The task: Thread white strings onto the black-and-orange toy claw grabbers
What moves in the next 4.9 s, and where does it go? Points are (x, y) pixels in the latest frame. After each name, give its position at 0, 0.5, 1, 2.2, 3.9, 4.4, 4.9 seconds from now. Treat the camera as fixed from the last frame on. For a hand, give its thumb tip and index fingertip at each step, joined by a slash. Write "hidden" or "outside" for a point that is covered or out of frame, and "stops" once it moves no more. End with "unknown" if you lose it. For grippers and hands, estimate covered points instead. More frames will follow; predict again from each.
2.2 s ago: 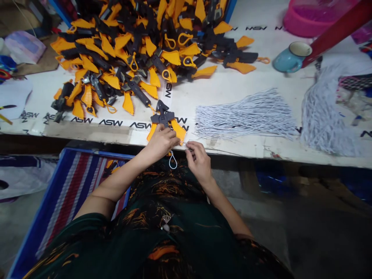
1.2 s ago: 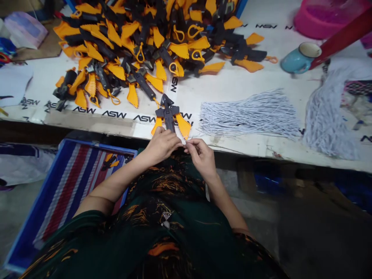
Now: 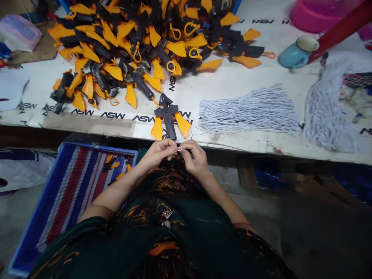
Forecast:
black-and-orange toy grabber: (142, 84) (142, 84) (142, 84) (142, 84) (144, 85) (158, 100) (166, 111)
white string: hidden hidden hidden hidden (220, 131) (214, 128) (195, 137)
left hand: (179, 146)/(176, 152) (178, 147)/(175, 148) (173, 145)/(173, 148) (168, 153)/(166, 157) (157, 87)/(145, 78) (152, 103)/(165, 108) (171, 131)/(172, 134)
right hand: (181, 148)/(178, 151) (176, 147)/(179, 151) (176, 148)/(177, 150) (177, 152)/(181, 157) (216, 129)/(215, 129) (213, 128)/(212, 128) (197, 138)/(196, 138)

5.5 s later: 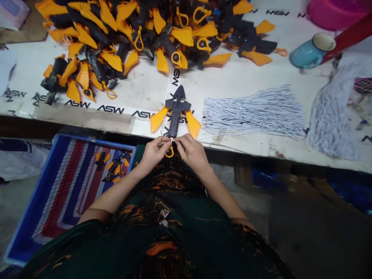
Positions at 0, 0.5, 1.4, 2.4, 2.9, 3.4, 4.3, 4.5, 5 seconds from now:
white string: (173, 142) (173, 141) (173, 141) (173, 141) (174, 141) (159, 139) (156, 138) (155, 132) (155, 134)
left hand: (171, 143)/(170, 142) (173, 144)/(171, 141) (175, 144)/(172, 141) (174, 144)/(172, 141) (176, 143)/(172, 144) (149, 131)/(148, 137) (152, 135)/(153, 141) (151, 131)/(151, 131) (156, 133)/(157, 131)
right hand: (177, 142)/(174, 142) (176, 142)/(173, 143) (177, 142)/(174, 143) (175, 142)/(172, 143) (176, 141)/(173, 140) (175, 141)/(172, 137) (159, 136)/(157, 137) (162, 129)/(159, 131) (159, 130)/(159, 132)

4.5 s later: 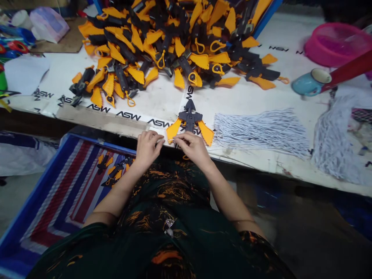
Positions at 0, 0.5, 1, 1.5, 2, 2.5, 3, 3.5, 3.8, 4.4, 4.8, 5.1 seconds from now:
white string: (168, 140) (167, 142) (171, 142) (174, 144) (168, 144) (163, 146) (161, 149) (178, 143) (181, 148) (178, 149) (178, 151) (178, 154)
left hand: (164, 139)/(164, 139) (167, 142)/(169, 139) (170, 143)/(171, 139) (173, 146)/(172, 141) (163, 143)/(162, 146) (158, 146)/(156, 152) (156, 149)/(157, 153) (177, 146)/(178, 144) (180, 149)/(178, 147) (180, 150)/(176, 152) (180, 152)/(174, 154) (181, 156)/(177, 158)
right hand: (176, 138)/(173, 140) (172, 138)/(171, 140) (174, 139)/(169, 133) (176, 139)/(172, 138) (175, 143)/(173, 139) (169, 144)/(166, 140) (165, 149)/(159, 144) (177, 145)/(178, 147) (180, 146)/(181, 149) (180, 149)/(178, 152) (178, 153)/(175, 154) (177, 157)/(177, 159)

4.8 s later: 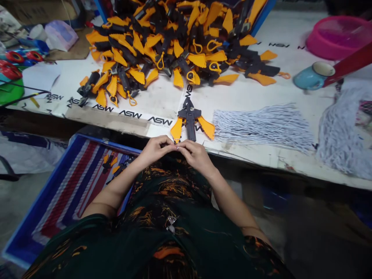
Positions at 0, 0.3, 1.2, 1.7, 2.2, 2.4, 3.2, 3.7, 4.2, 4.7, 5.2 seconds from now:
black-and-orange toy grabber: (190, 121) (190, 121) (190, 121) (190, 121) (190, 121) (190, 121) (190, 121) (190, 121) (190, 121) (182, 119) (181, 120)
white string: (177, 146) (177, 148) (179, 143) (177, 145) (177, 144) (179, 144) (175, 146) (177, 148) (196, 146) (184, 153) (194, 151)
left hand: (178, 146)/(174, 148) (179, 150)/(176, 153) (177, 141)/(176, 143) (174, 145)/(175, 147) (175, 146)/(175, 148) (176, 146)/(177, 147) (175, 148)/(175, 147) (171, 146)/(169, 147) (195, 147)/(196, 139) (197, 140)/(198, 134) (196, 137)/(195, 139)
right hand: (177, 147)/(174, 149) (176, 150)/(176, 154) (178, 142)/(179, 145) (179, 147)/(179, 149) (178, 148)/(177, 148) (178, 146)/(179, 148) (176, 146)/(178, 150) (186, 150)/(183, 149) (201, 146)/(197, 147) (188, 156)/(183, 155) (201, 153)/(196, 148)

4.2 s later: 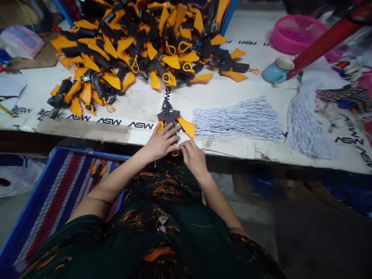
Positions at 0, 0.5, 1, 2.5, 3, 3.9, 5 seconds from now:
black-and-orange toy grabber: (170, 122) (161, 121) stops
white string: (178, 146) (167, 155) (177, 151) (186, 140) (176, 144) (173, 149) (168, 146)
left hand: (178, 147)/(178, 139) (178, 140)/(179, 135) (178, 137)/(178, 139) (182, 141)/(186, 135) (174, 141)/(177, 146) (174, 145)/(171, 152) (166, 146)/(168, 146)
right hand: (183, 146)/(180, 147) (170, 158)/(166, 157) (183, 153)/(178, 148) (187, 140)/(188, 140) (178, 145)/(177, 145) (175, 148)/(173, 151) (168, 147)/(170, 151)

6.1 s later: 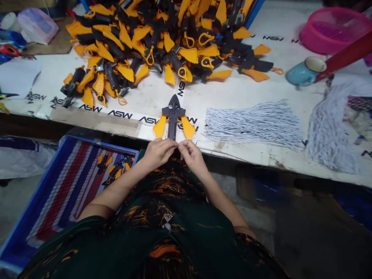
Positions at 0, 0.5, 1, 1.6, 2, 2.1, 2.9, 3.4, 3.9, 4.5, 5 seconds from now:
black-and-orange toy grabber: (173, 119) (173, 119) (173, 119) (173, 119) (173, 119) (173, 119) (117, 150) hidden hidden hidden hidden
white string: (178, 145) (177, 148) (180, 146) (177, 149) (170, 151) (172, 147) (135, 186) hidden hidden hidden hidden
black-and-orange toy grabber: (256, 64) (256, 64) (256, 64) (256, 64) (256, 64) (256, 64) (256, 64) (256, 64) (220, 83) (184, 103) (173, 104)
black-and-orange toy grabber: (113, 82) (113, 82) (113, 82) (113, 82) (113, 82) (113, 82) (113, 82) (113, 82) (119, 83) (117, 99) (88, 92)
black-and-orange toy grabber: hidden hidden hidden hidden hidden hidden hidden hidden hidden (169, 123) (161, 141)
left hand: (175, 146)/(177, 146) (176, 149)/(175, 149) (176, 147)/(178, 146) (178, 151)/(177, 149) (167, 150)/(164, 153) (168, 145)/(166, 147) (120, 163)/(115, 151) (111, 124)/(103, 109) (113, 53)/(110, 66) (119, 71)/(117, 77) (153, 141)/(152, 119)
right hand: (177, 145)/(179, 149) (179, 150)/(180, 152) (181, 147)/(180, 149) (178, 148)/(181, 152) (175, 153)/(176, 156) (176, 153)/(176, 151) (218, 133)/(217, 129) (223, 70)/(228, 62) unknown

